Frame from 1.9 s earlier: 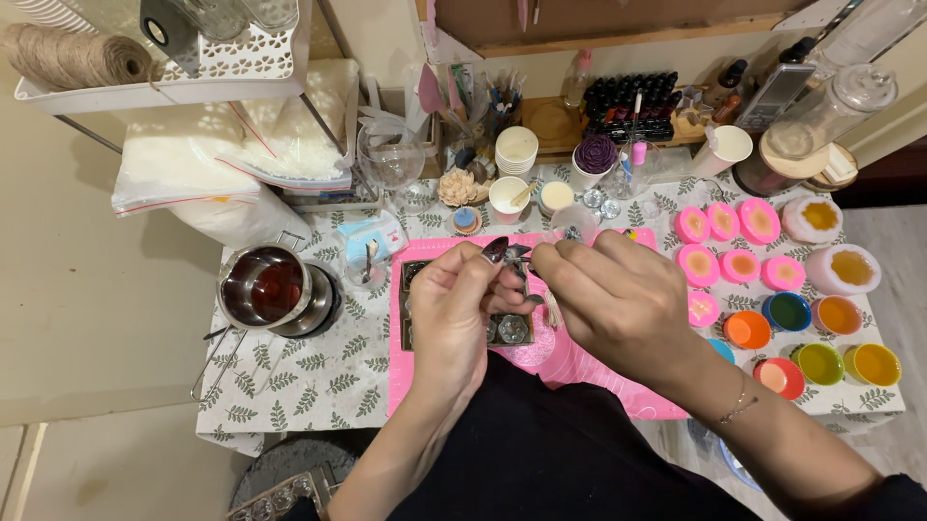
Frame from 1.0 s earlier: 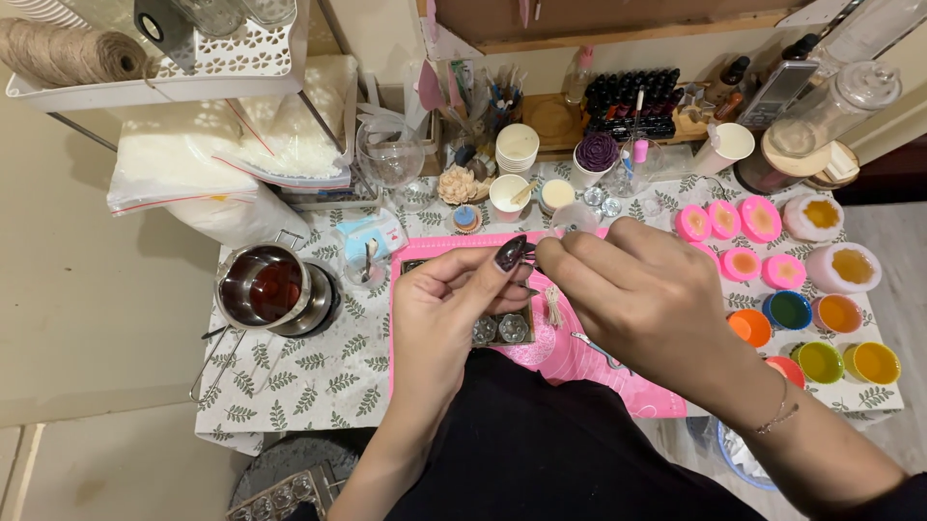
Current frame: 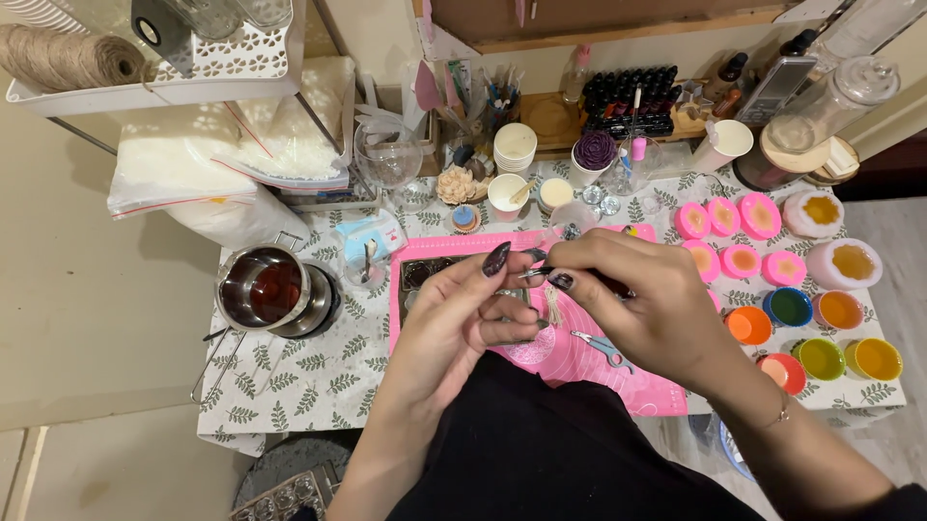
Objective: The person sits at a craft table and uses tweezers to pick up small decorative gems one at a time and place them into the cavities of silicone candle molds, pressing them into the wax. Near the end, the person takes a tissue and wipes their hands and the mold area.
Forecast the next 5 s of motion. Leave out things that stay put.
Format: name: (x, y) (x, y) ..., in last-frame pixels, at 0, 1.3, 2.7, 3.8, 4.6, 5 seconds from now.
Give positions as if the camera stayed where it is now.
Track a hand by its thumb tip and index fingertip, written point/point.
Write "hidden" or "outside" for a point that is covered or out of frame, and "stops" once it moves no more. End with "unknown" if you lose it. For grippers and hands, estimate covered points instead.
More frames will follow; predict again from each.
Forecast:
black-handled metal tweezers: (579, 276) (547, 256) (604, 250) (580, 258) (593, 295) (594, 300)
small silver wick tab: hidden (522, 246) (594, 233) (568, 245) (583, 284) (583, 289)
left hand: (487, 268)/(520, 261) (499, 267)/(522, 241) (477, 257)/(444, 210) (435, 240)/(451, 242) (366, 232)/(363, 232) (362, 230)/(361, 223)
right hand: (568, 280)/(560, 258) (567, 273)/(559, 249) (606, 259)/(592, 258) (586, 264)/(575, 265) (600, 304)/(590, 306) (599, 305)/(590, 306)

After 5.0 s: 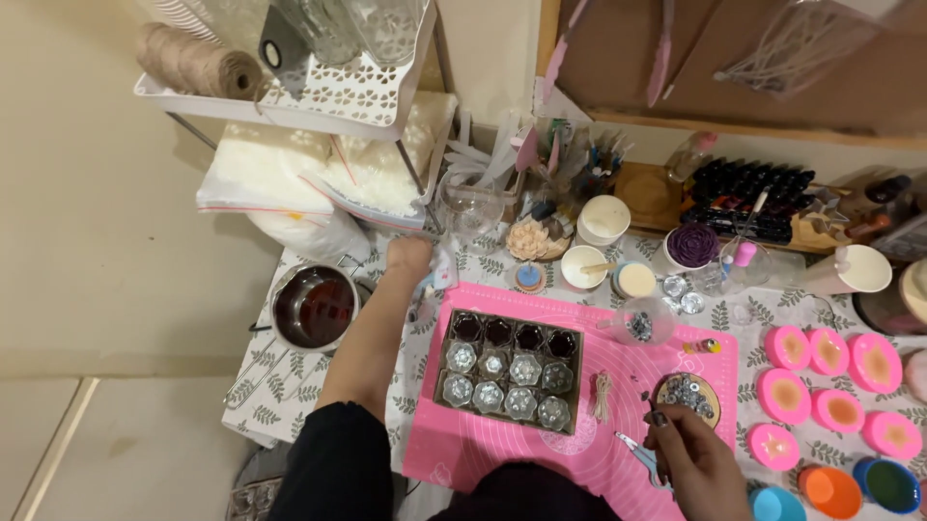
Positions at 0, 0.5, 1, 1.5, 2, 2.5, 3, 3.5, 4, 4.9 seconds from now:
black-handled metal tweezers: (655, 414) (633, 391) (592, 349) (596, 323) (618, 327) (571, 428) (551, 486) (640, 447) (621, 382) (628, 390)
small silver wick tab: (645, 397) (624, 375) (583, 336) (586, 308) (607, 314) (577, 402) (556, 466) (629, 427) (612, 366) hidden
left hand: (419, 262)/(420, 254) (419, 266)/(422, 254) (426, 274)/(425, 261) (427, 276)/(427, 263) (467, 273)/(480, 270) (499, 457)/(512, 403) outside/(517, 475) (410, 360)/(443, 376) (427, 276)/(414, 272) (420, 279)/(421, 272)
right hand: (660, 423)/(649, 418) (640, 404)/(631, 400) (600, 362)/(591, 357) (601, 333)/(589, 334) (620, 329)/(609, 319) (577, 411)/(587, 413) (568, 475)/(560, 492) (644, 448)/(643, 436) (626, 399)/(615, 387) (621, 395)/(641, 386)

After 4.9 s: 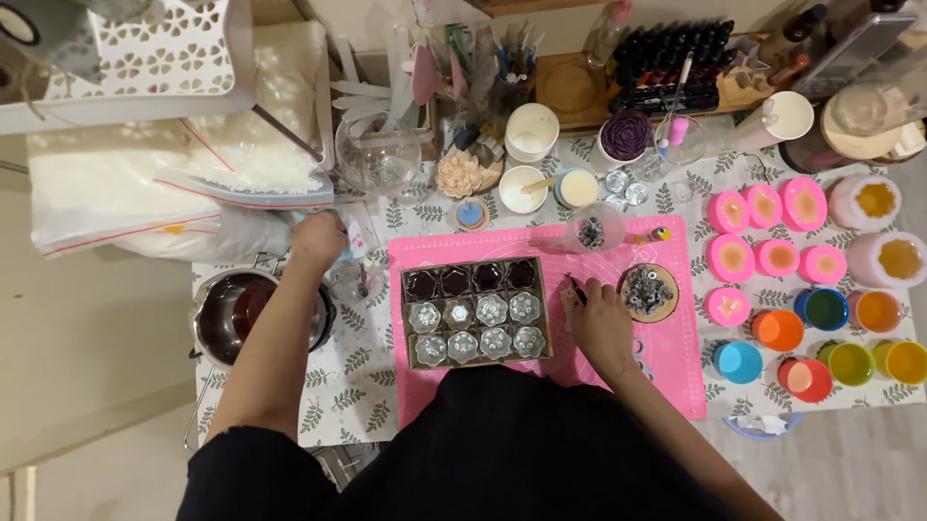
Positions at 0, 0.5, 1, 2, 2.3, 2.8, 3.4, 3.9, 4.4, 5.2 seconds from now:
black-handled metal tweezers: (578, 292) (575, 297) (568, 292) (544, 297) (545, 300) (556, 289) (555, 313) (554, 347) hidden hidden
blue and white tissue pack: (349, 240) (349, 240) (349, 240) (349, 240) (349, 240) (349, 240) (358, 231) (333, 248) (456, 336) (526, 434)
white tissue: hidden hidden hidden hidden hidden hidden hidden hidden (439, 287) (541, 373)
left hand: (341, 238)/(341, 230) (339, 230)/(332, 219) (344, 237)/(342, 231) (353, 227)/(350, 217) (347, 223)/(347, 211) (345, 224)/(341, 209) (350, 231)/(350, 206) (318, 248)/(315, 235) (408, 350)/(400, 324) (470, 421)/(480, 446)
right hand: (573, 299)/(589, 285) (601, 308)/(620, 289) (561, 303)/(572, 276) (544, 298)/(547, 277) (543, 304)/(543, 285) (550, 305)/(547, 292) (530, 303)/(525, 287) (423, 304)/(410, 263) (519, 286)/(497, 247) (600, 370)/(566, 319)

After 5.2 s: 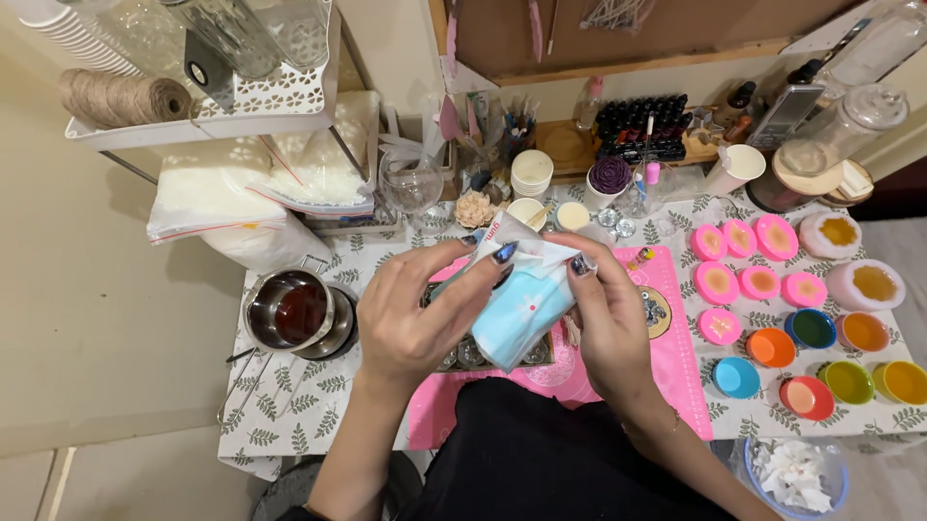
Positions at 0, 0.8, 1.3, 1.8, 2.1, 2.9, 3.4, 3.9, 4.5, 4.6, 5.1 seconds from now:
left hand: (483, 279)/(488, 259) (482, 286)/(486, 277) (493, 280)/(464, 273) (492, 274)/(466, 265) (492, 273)/(467, 265) (489, 271)/(469, 263) stops

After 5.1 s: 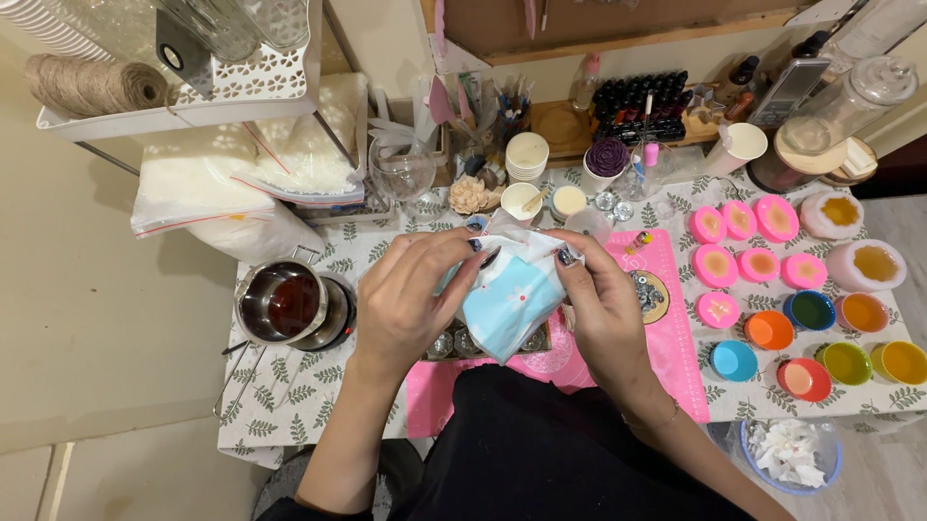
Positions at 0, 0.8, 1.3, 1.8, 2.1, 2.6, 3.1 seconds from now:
blue and white tissue pack: (510, 294) (497, 296) (496, 309) (484, 302) (484, 308) (469, 326) (443, 363)
white tissue: (510, 243) (498, 242) (472, 268) (484, 245) (498, 267) (487, 273) (466, 285)
left hand: (478, 257)/(463, 244) (460, 263)/(441, 247) (475, 282)/(458, 231) (457, 237)/(452, 224) (462, 248)/(464, 235) (475, 248)/(472, 232) (449, 247)/(446, 236)
right hand: (562, 261)/(540, 242) (550, 260)/(530, 239) (550, 267)/(529, 248) (537, 281)/(517, 262) (524, 294)/(517, 238) (494, 308)/(492, 290) (473, 351)/(458, 310)

